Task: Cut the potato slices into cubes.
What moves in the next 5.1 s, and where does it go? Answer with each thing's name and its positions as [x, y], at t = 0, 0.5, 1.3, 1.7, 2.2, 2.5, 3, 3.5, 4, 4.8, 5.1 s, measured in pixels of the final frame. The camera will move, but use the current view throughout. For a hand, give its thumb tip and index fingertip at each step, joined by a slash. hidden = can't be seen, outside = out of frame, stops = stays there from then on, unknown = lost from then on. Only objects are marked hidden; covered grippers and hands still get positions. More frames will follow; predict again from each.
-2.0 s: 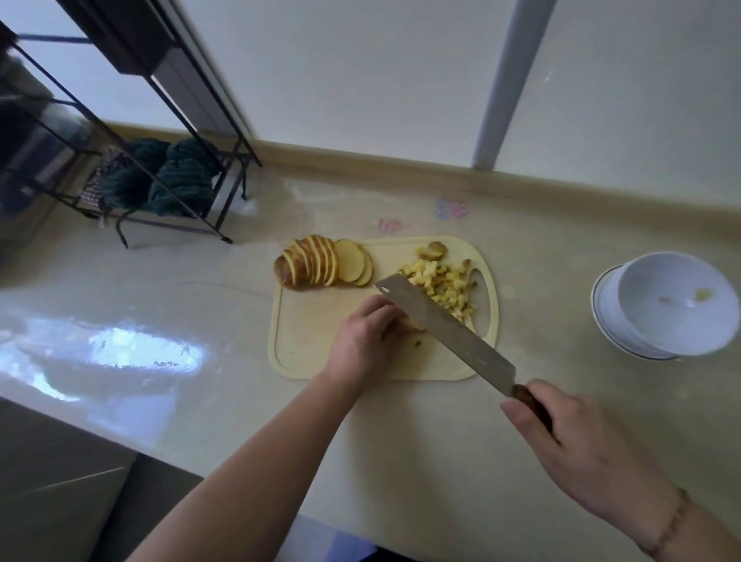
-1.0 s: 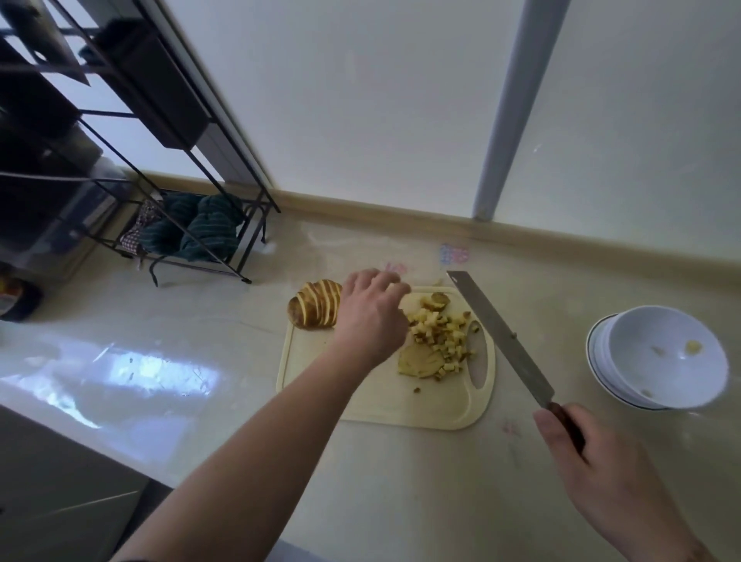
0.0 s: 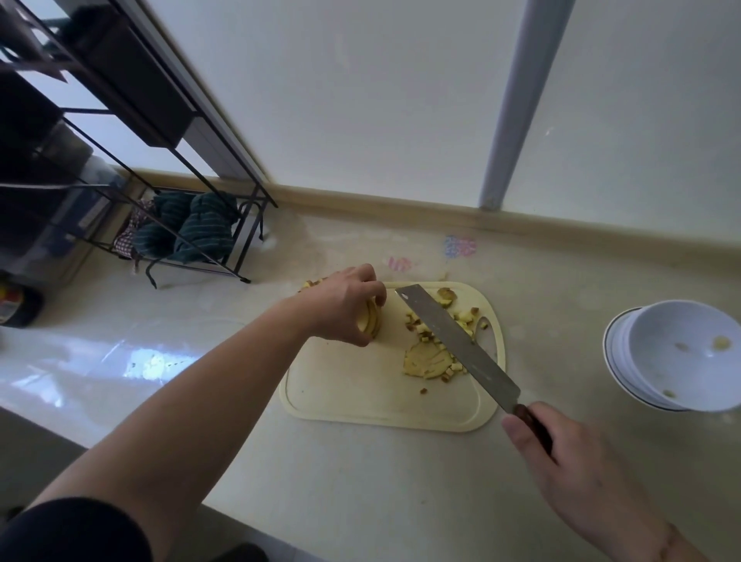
cleaver with wooden handle: [469, 357] [458, 362] [417, 375] [428, 396] [501, 380] [501, 382] [501, 386] stops
potato slice: [367, 316] [368, 320] [357, 377] [370, 388] [359, 383] stops
left hand: [371, 339]/[384, 297] [364, 341]/[384, 292] [360, 390]/[338, 355] [389, 395]/[374, 367] [447, 365]/[448, 325] [443, 366]/[444, 332] [435, 359]/[445, 328] [440, 357]/[445, 336] [437, 360]/[445, 338] [434, 345]/[442, 330] [420, 395]/[413, 352]
right hand: [511, 421]/[534, 448] [499, 425]/[520, 445] [458, 420]/[479, 463] [472, 456]/[494, 486] [543, 448]/[542, 478] [546, 455]/[546, 483] [545, 459]/[548, 485] [544, 456]/[545, 482] [538, 455]/[541, 481] [538, 455]/[542, 487] [540, 457]/[543, 488]

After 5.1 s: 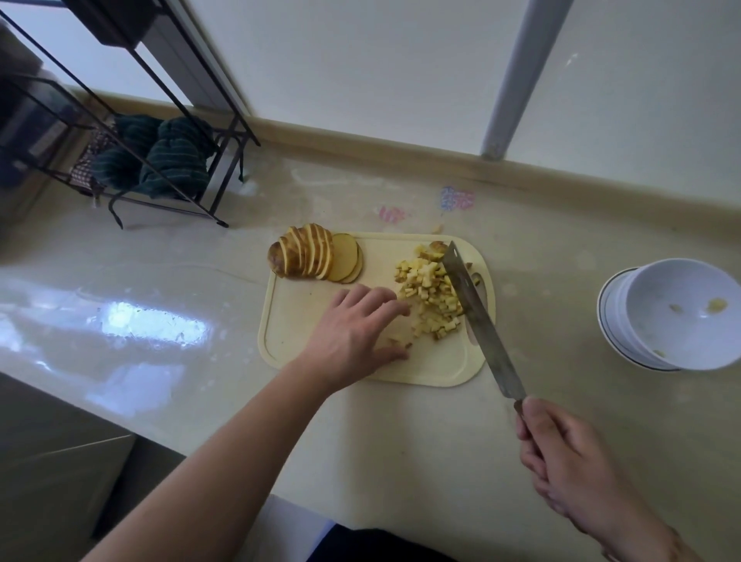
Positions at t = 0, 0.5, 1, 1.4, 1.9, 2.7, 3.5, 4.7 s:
cleaver with wooden handle: [490, 341] [488, 341] [511, 342] [514, 341] [515, 333] [524, 327] [547, 323] [407, 355]
pile of diced potato: [433, 291] [434, 289] [437, 286] [435, 277] [434, 276] [433, 279] [421, 276] [432, 286]
left hand: [405, 349]/[401, 305] [426, 308]/[398, 289] [438, 323]/[412, 324] [470, 330]/[477, 304] [467, 318]/[464, 314] [479, 333]/[485, 325] [472, 275]/[468, 269] [350, 352]/[327, 303]
right hand: [531, 407]/[526, 439] [529, 409]/[524, 439] [549, 406]/[538, 442] [557, 413]/[540, 443] [557, 406]/[539, 434] [562, 393]/[541, 426] [588, 392]/[562, 426] [451, 394]/[462, 434]

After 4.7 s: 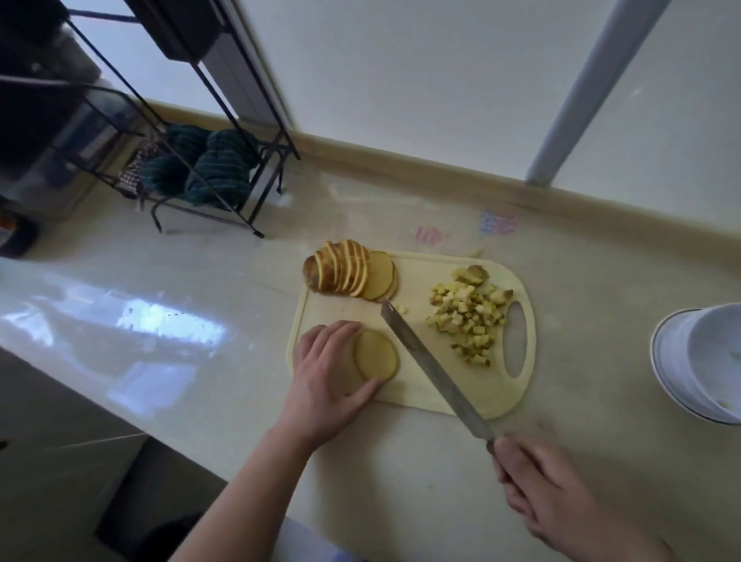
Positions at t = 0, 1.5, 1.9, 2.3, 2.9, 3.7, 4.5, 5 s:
cleaver with wooden handle: [447, 386] [436, 387] [447, 397] [432, 370] [430, 373] [439, 402] [424, 385] [416, 372]
potato slice: [375, 355] [390, 362] stops
left hand: [382, 376]/[360, 323] [417, 379]/[412, 368] [416, 380]/[417, 368] [418, 379]/[417, 369] [418, 381]/[418, 368] [414, 380]/[412, 370] [405, 380]/[401, 371] [405, 381]/[403, 371]
right hand: [498, 435]/[502, 477] [473, 444]/[495, 480] [493, 462]/[512, 490] [476, 420]/[487, 457] [473, 429]/[492, 473] [488, 468]/[496, 497] [467, 443]/[490, 488] [458, 415]/[477, 470]

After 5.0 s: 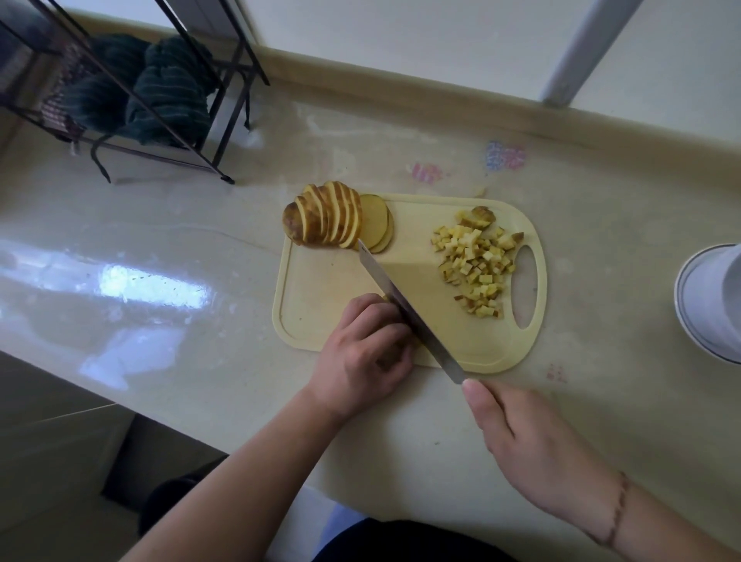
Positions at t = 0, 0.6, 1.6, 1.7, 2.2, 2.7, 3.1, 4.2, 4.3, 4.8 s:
cleaver with wooden handle: [421, 328] [427, 345] [412, 339] [416, 345] [392, 319] [403, 331] [429, 370] [529, 451] [521, 435] [461, 357]
potato slice: [399, 322] [399, 322] [399, 322] [399, 322] [399, 322] [399, 322] [399, 322] [396, 346] [396, 344] [393, 331]
left hand: [406, 337]/[403, 326] [401, 342]/[392, 328] [393, 336]/[389, 335] [392, 336]/[390, 333] [392, 336]/[390, 337] [387, 346]/[385, 343] [393, 335]/[389, 315] [388, 359]/[399, 323] [391, 354]/[399, 326] [392, 338]/[391, 322]
right hand: [472, 374]/[490, 427] [481, 411]/[496, 444] [468, 394]/[498, 436] [471, 399]/[502, 442] [441, 365]/[467, 410] [455, 375]/[484, 415] [445, 403]/[466, 415] outside/[610, 560] [566, 538]/[581, 549] [493, 423]/[507, 474]

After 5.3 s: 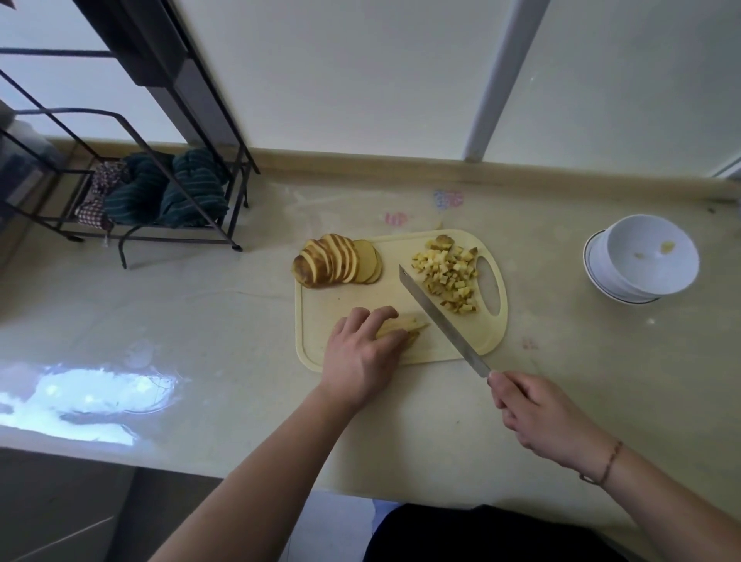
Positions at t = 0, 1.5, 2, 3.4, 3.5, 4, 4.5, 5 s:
cleaver with wooden handle: [454, 335] [456, 333] [457, 332] [449, 318] [453, 321] [466, 324] [453, 319] [457, 315]
potato slice: [399, 327] [396, 333] [396, 333] [404, 329] [410, 329] [405, 327] [412, 322] [412, 318]
left hand: [400, 338]/[400, 333] [395, 298]/[397, 293] [389, 300]/[400, 299] [404, 343]/[394, 329] [405, 340]/[396, 335] [404, 334]/[397, 330] [413, 328]/[397, 317] [404, 311]/[398, 312]
right hand: [488, 371]/[504, 408] [492, 367]/[505, 402] [493, 367]/[504, 402] [488, 357]/[500, 397] [496, 359]/[509, 397] [514, 356]/[523, 391] [505, 357]/[514, 393] [507, 344]/[517, 378]

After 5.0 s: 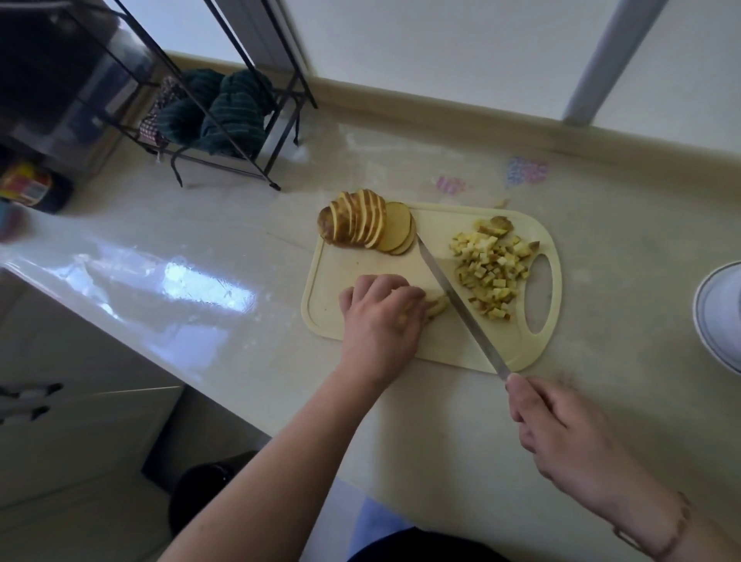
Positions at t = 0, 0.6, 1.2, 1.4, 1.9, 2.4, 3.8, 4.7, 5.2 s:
cleaver with wooden handle: [470, 321] [456, 325] [469, 316] [462, 320] [459, 317] [459, 323] [457, 344] [444, 326] [437, 324]
left hand: [419, 297]/[416, 295] [423, 319]/[411, 295] [442, 315]/[420, 290] [434, 309]/[429, 291] [434, 309]/[435, 299] [427, 311]/[425, 305] [422, 315]/[421, 311] stops
right hand: [514, 379]/[524, 420] [499, 386]/[509, 427] [515, 373]/[520, 410] [511, 383]/[518, 418] [501, 368]/[509, 414] [511, 382]/[515, 414] [514, 410]/[512, 438] [495, 384]/[519, 431] [482, 373]/[504, 425]

